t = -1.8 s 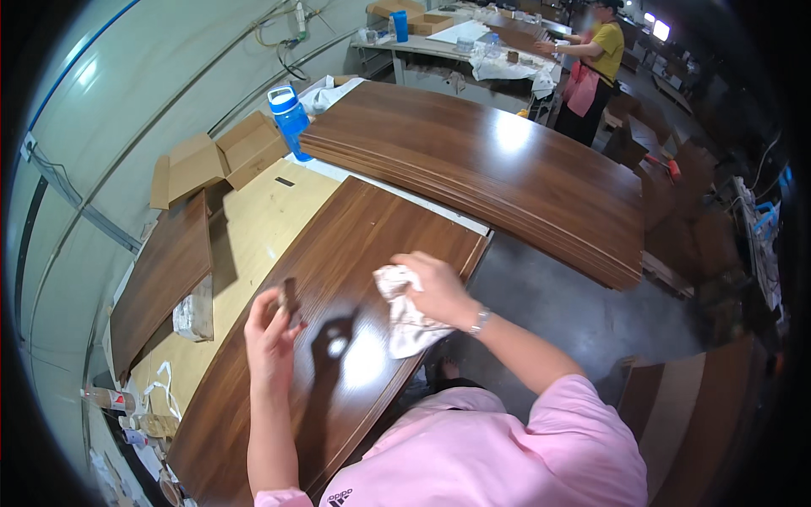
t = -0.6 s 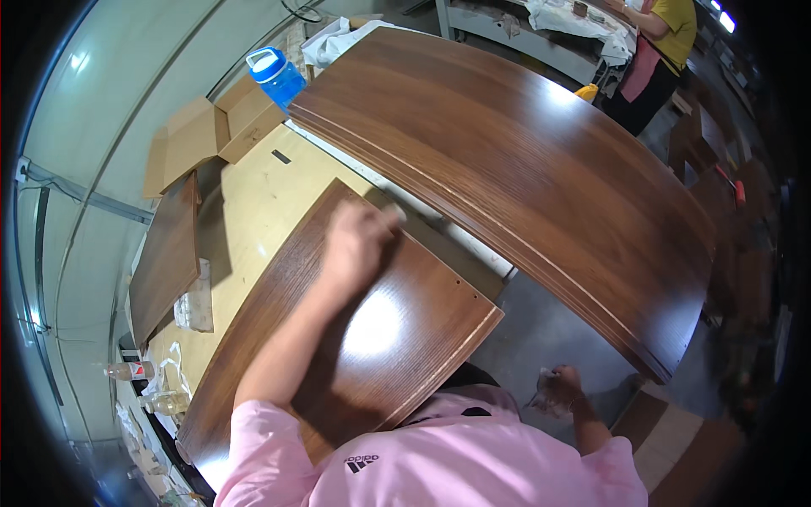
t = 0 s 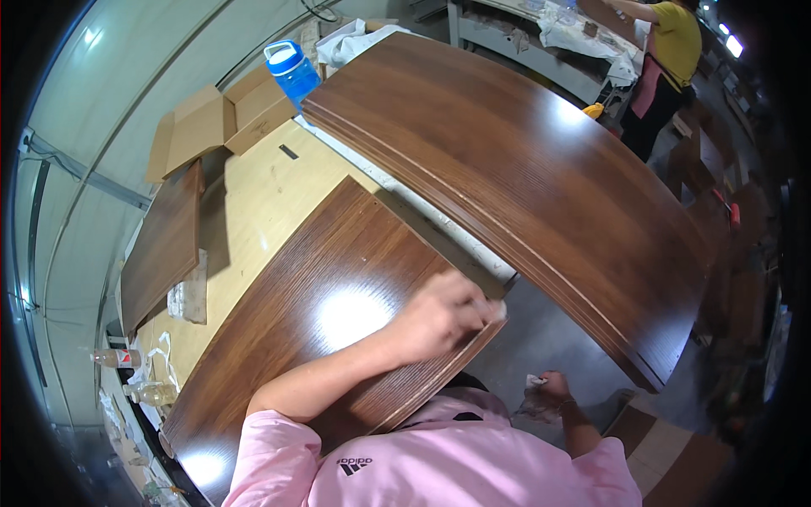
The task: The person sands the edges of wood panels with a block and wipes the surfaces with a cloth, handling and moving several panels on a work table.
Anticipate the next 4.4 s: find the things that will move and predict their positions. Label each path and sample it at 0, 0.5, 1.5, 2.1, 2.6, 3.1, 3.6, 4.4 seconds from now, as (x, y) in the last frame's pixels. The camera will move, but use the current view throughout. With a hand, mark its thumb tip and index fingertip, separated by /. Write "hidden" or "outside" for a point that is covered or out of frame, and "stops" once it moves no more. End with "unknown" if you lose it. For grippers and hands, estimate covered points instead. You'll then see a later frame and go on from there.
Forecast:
small sanding block: (495, 311) (431, 287) (309, 308) (307, 307) (308, 304) (309, 302) stops
stained white cloth: (536, 398) (531, 385) (351, 176) (371, 188) (365, 188) (356, 170) (386, 205) (377, 166)
left hand: (468, 314)/(491, 305) (421, 307)/(426, 288) (307, 320)/(304, 309) (305, 316)/(303, 305) stops
right hand: (534, 386)/(538, 383) (532, 372)/(531, 355) (354, 178)/(366, 177) (375, 176)/(380, 170) (356, 192)/(375, 177) (351, 171)/(368, 158) (383, 227)/(381, 187) (370, 168)/(378, 166)

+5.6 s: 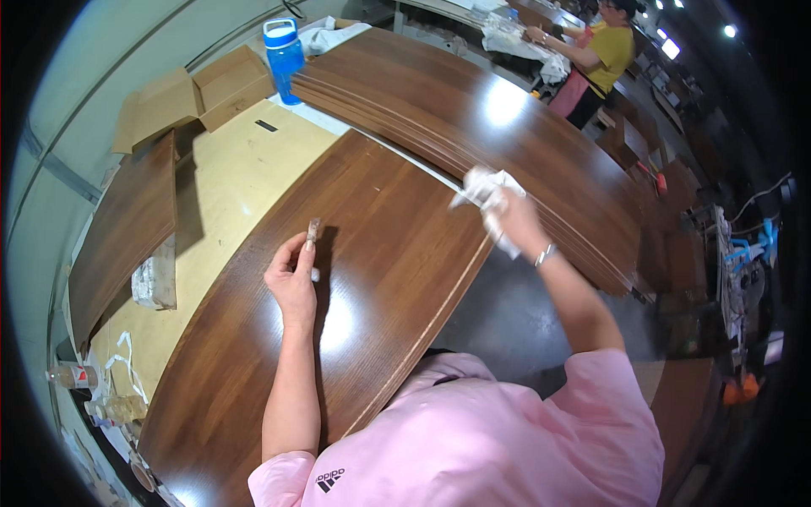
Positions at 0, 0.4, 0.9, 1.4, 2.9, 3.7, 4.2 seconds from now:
small sanding block: (313, 232) (315, 231) (314, 228) (315, 231) (447, 271) (478, 311) (449, 344)
stained white cloth: (488, 203) (487, 206) (426, 300) (494, 227) (360, 256) (332, 270) (325, 265)
left hand: (310, 246)/(308, 237) (310, 244)/(309, 235) (307, 240)/(307, 230) (308, 241)/(308, 234) (372, 297)/(357, 261) (342, 310)/(327, 277) (332, 300)/(320, 272)
right hand: (496, 207)/(491, 196) (483, 213)/(487, 210) (429, 333)/(416, 316) (489, 251)/(489, 226) (462, 264)/(446, 248) (476, 308)/(476, 293) (442, 343)/(447, 333)

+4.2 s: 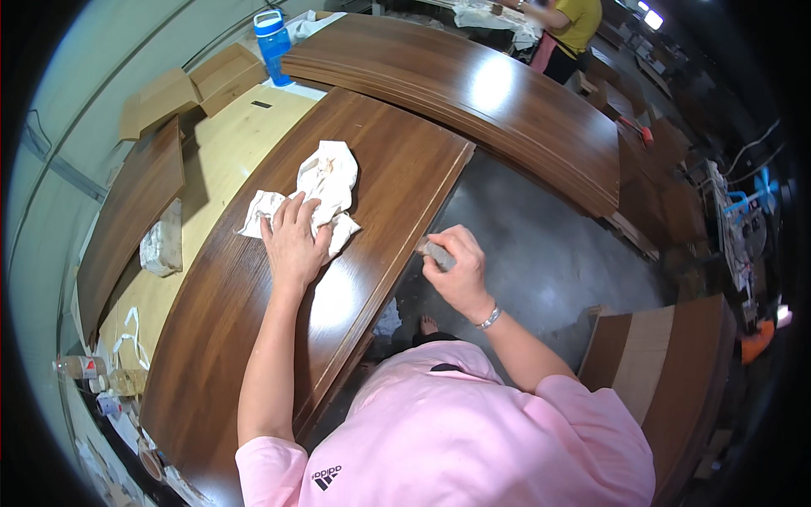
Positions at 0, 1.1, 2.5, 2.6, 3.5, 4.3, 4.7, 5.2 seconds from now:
small sanding block: (437, 253) (488, 147) (438, 224) (433, 231) (367, 333) (282, 472) (289, 466) (299, 446)
stained white cloth: (317, 196) (310, 193) (303, 197) (304, 197) (188, 342) (185, 348) (186, 351) (190, 426)
left hand: (325, 228)/(313, 204) (311, 232)/(296, 210) (309, 234)/(294, 213) (308, 234)/(293, 213) (206, 360)/(189, 341) (210, 352)/(193, 335) (213, 355)/(195, 337) (285, 446)/(296, 428)
right hand: (431, 255)/(434, 241) (482, 149)/(486, 141) (411, 267)/(409, 251) (427, 235)/(429, 218) (359, 330)/(364, 321) (285, 471)/(277, 467) (293, 464)/(282, 459) (306, 455)/(276, 441)

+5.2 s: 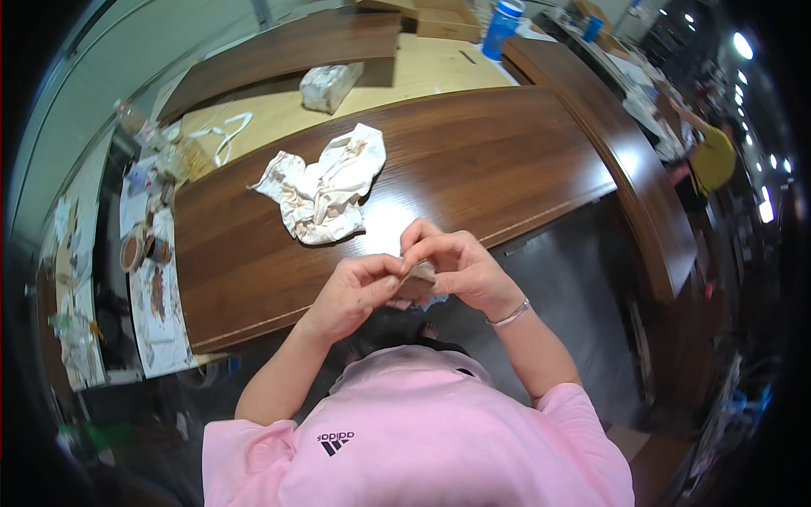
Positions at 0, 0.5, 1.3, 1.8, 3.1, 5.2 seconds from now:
small sanding block: (416, 283) (266, 346) (218, 358) (274, 340) (205, 357) (526, 235)
stained white cloth: (323, 186) (322, 190) (320, 182) (320, 180) (319, 180) (592, 237)
left hand: (393, 278)/(411, 272) (275, 343)/(259, 331) (224, 355)/(211, 350) (277, 352)/(267, 339) (209, 367)/(199, 353) (517, 242)/(529, 232)
right hand: (431, 288)/(406, 260) (328, 198)/(312, 163) (333, 190)/(324, 165) (333, 190)/(324, 163) (332, 189)/(323, 162) (599, 268)/(602, 251)

